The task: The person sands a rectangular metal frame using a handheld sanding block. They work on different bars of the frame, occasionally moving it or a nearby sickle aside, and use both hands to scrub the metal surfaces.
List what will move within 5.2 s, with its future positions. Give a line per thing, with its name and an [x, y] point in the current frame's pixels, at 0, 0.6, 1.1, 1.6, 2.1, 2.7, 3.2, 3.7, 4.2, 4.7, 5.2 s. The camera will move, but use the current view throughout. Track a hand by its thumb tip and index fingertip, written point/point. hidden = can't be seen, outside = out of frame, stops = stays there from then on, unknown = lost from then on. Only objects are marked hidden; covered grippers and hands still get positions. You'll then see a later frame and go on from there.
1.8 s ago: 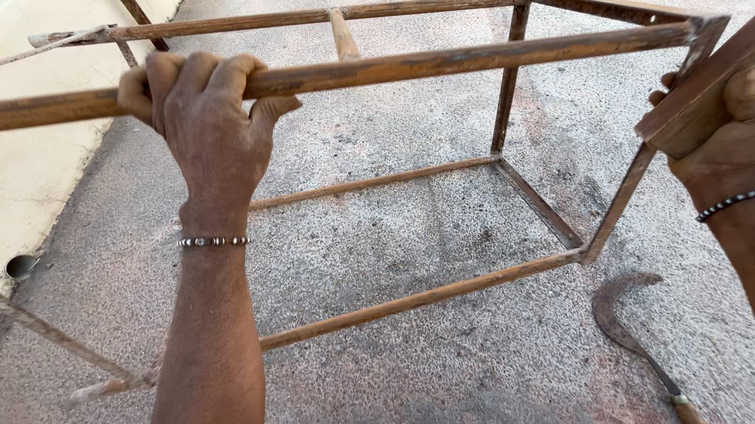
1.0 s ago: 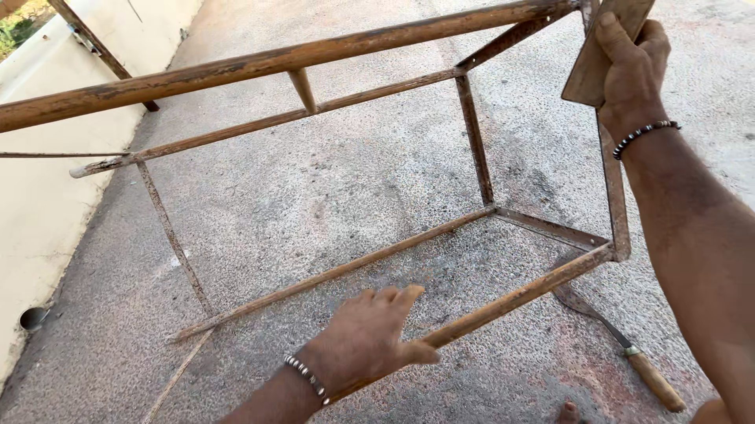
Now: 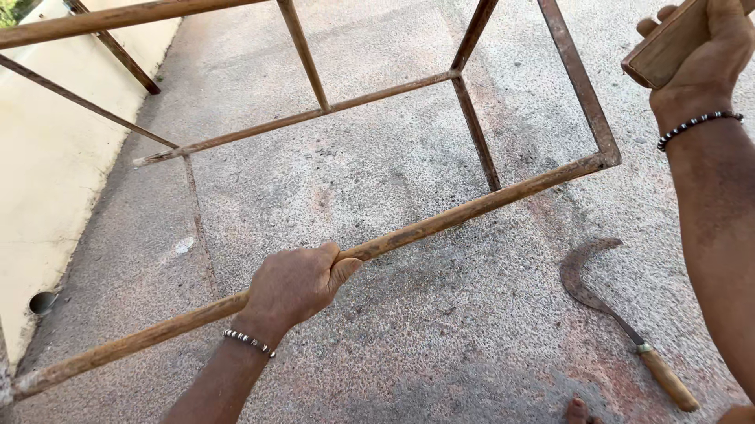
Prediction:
rusty rectangular metal frame: [389, 240] [373, 168] [359, 150] [376, 136] [336, 154] [313, 167] [311, 164] [310, 166] [301, 171] [307, 172] [313, 165]
brown sanding block: [672, 41] [663, 23] [646, 41] [632, 24] [549, 49] [526, 67] [462, 80] [380, 114] [329, 140] [362, 131] [476, 83]
left hand: [356, 268]/[327, 281] [354, 191]/[317, 203] [355, 173]/[310, 181] [350, 164]/[308, 169] [329, 181]/[297, 179] [288, 195]/[259, 193] [284, 194]/[258, 192] [287, 192]/[258, 191] [284, 191]/[258, 190] stops
right hand: outside [672, 11]/[641, 23] [650, 27]/[631, 34] [639, 6]/[626, 18] [545, 89]/[582, 53] [518, 110]/[545, 31] [465, 129]/[472, 54] [408, 151]/[398, 78] [371, 167]/[357, 103] [398, 162]/[391, 95] [473, 124]/[499, 51]

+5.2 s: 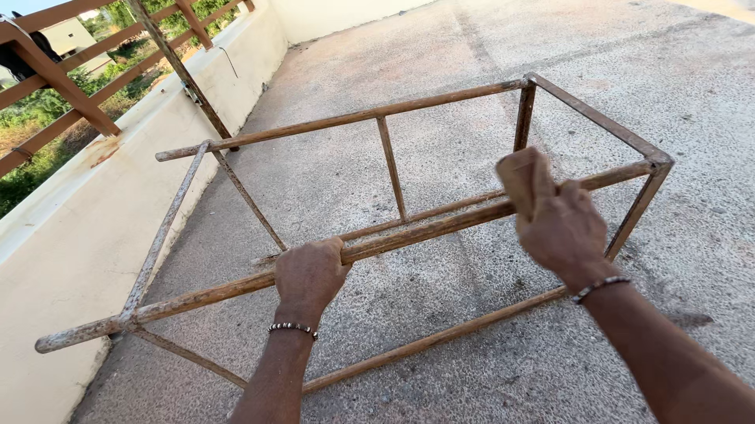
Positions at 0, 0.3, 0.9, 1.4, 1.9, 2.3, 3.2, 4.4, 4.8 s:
rusty rectangular metal frame: [380, 244] [375, 244] [390, 244] [395, 245] [397, 242] [397, 242] [396, 240] [377, 247] [392, 229]
brown sanding block: [525, 184] [526, 184] [554, 162] [615, 159] [629, 157] [525, 213] [560, 199] [619, 170] [606, 133]
left hand: [351, 263]/[333, 260] [348, 264]/[333, 259] [374, 265]/[355, 264] [372, 264]/[357, 262] [365, 259]/[351, 259] [368, 259]/[353, 261] [364, 261]/[347, 266] [347, 273]/[326, 269] [365, 242]/[352, 250]
right hand: [523, 216]/[544, 160] [525, 219]/[542, 161] [532, 195]/[578, 138] [587, 175]/[654, 131] [597, 169]/[679, 149] [503, 227]/[557, 196] [542, 215]/[605, 183] [595, 186]/[668, 139] [584, 149]/[645, 98]

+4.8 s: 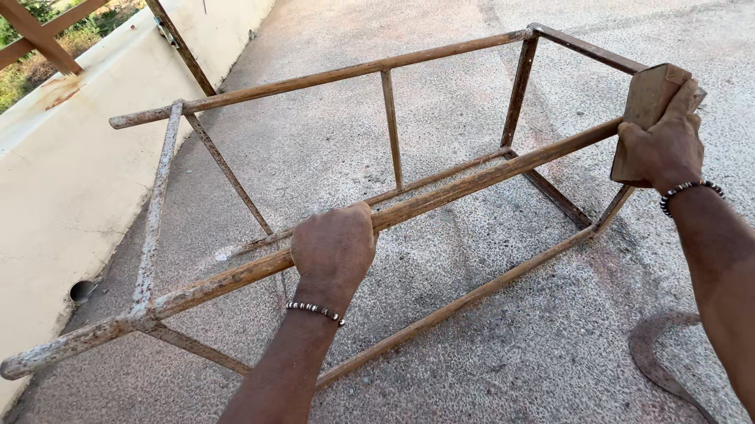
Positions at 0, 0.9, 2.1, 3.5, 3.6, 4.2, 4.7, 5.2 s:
brown sanding block: [650, 118] [493, 164] [471, 214] [591, 128] [527, 159] [512, 183] [561, 148] [621, 116]
left hand: [369, 225]/[353, 232] [387, 230]/[360, 225] [301, 254]/[277, 251] [297, 252]/[272, 253] stops
right hand: [621, 134]/[704, 79] [495, 198]/[529, 133] [448, 219]/[518, 193] [549, 143]/[621, 122] [499, 180]/[562, 156] [492, 197]/[563, 166] [528, 163]/[596, 142] [588, 130]/[657, 75]

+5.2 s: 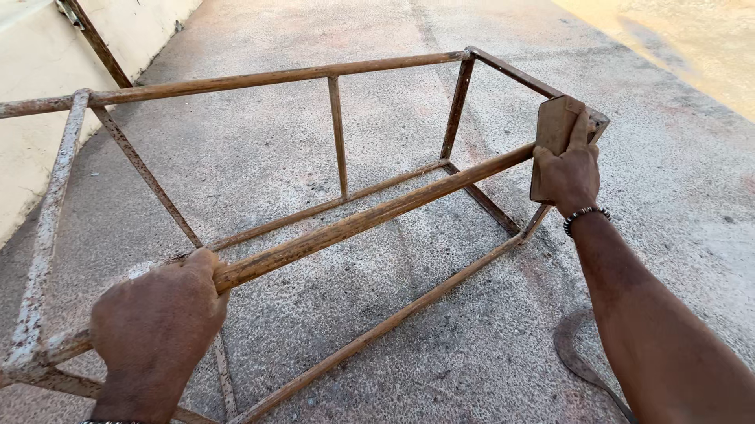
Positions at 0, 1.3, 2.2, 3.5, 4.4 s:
rusty rectangular metal frame: [336, 231] [338, 228] [339, 233] [325, 241] [323, 244]
brown sanding block: [558, 141] [466, 193] [541, 138] [386, 200] [528, 151]
right hand: [530, 152]/[588, 105] [455, 209]/[509, 175] [512, 152]/[539, 91] [421, 215]/[413, 168] [496, 159]/[507, 125]

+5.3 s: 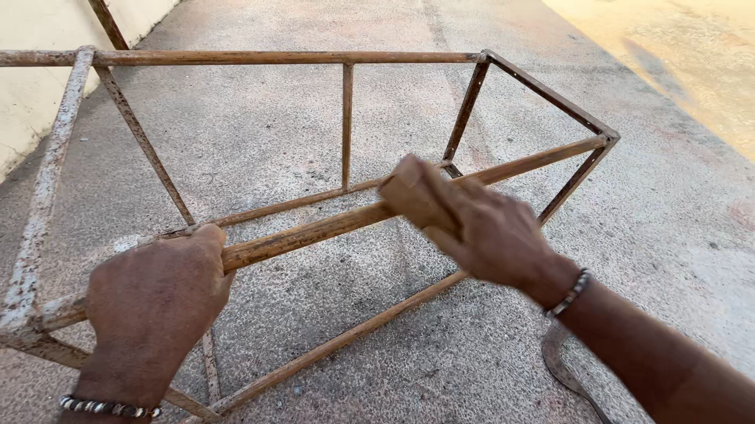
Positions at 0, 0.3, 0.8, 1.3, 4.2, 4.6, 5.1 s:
rusty rectangular metal frame: [330, 226] [334, 223] [344, 222] [357, 222] hidden [332, 228] [335, 226]
brown sanding block: [422, 200] [527, 154] [572, 155] [618, 146] [528, 156] [398, 205] [491, 153]
left hand: [225, 260]/[201, 267] [219, 267]/[192, 269] [216, 273]/[186, 279] [221, 286]/[189, 284] unknown
right hand: [446, 223]/[452, 162] [510, 173]/[535, 123] [551, 164]/[582, 119] [583, 150]/[601, 112] [536, 182]/[557, 130] [415, 228]/[438, 172] [479, 180]/[509, 122]

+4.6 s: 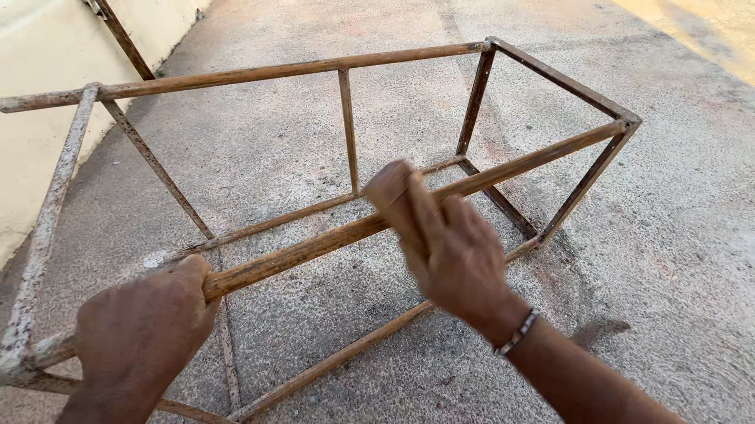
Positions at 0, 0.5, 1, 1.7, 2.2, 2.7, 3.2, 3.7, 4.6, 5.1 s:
rusty rectangular metal frame: [336, 237] [339, 235] [336, 239] [332, 239] [328, 240] [337, 237] [320, 233] [334, 221] [342, 219] [346, 215]
brown sanding block: [403, 210] [502, 149] [551, 149] [442, 189] [467, 164] [542, 143] [490, 158] [504, 155] [508, 134] [481, 132]
left hand: [226, 297]/[184, 302] [217, 277]/[201, 285] [217, 280]/[199, 289] [213, 278]/[193, 287] [206, 273]/[189, 286] [216, 272]/[199, 284] [138, 245]/[90, 242] [25, 295]/[11, 329] [166, 322]/[125, 347] [179, 336]/[140, 345]
right hand: [423, 232]/[443, 173] [490, 179]/[519, 115] [519, 161]/[532, 113] [457, 207]/[447, 160] [466, 191]/[467, 148] [516, 159]/[535, 106] [475, 168]/[503, 116] [493, 156]/[554, 122] [482, 139]/[537, 85] [457, 151]/[490, 90]

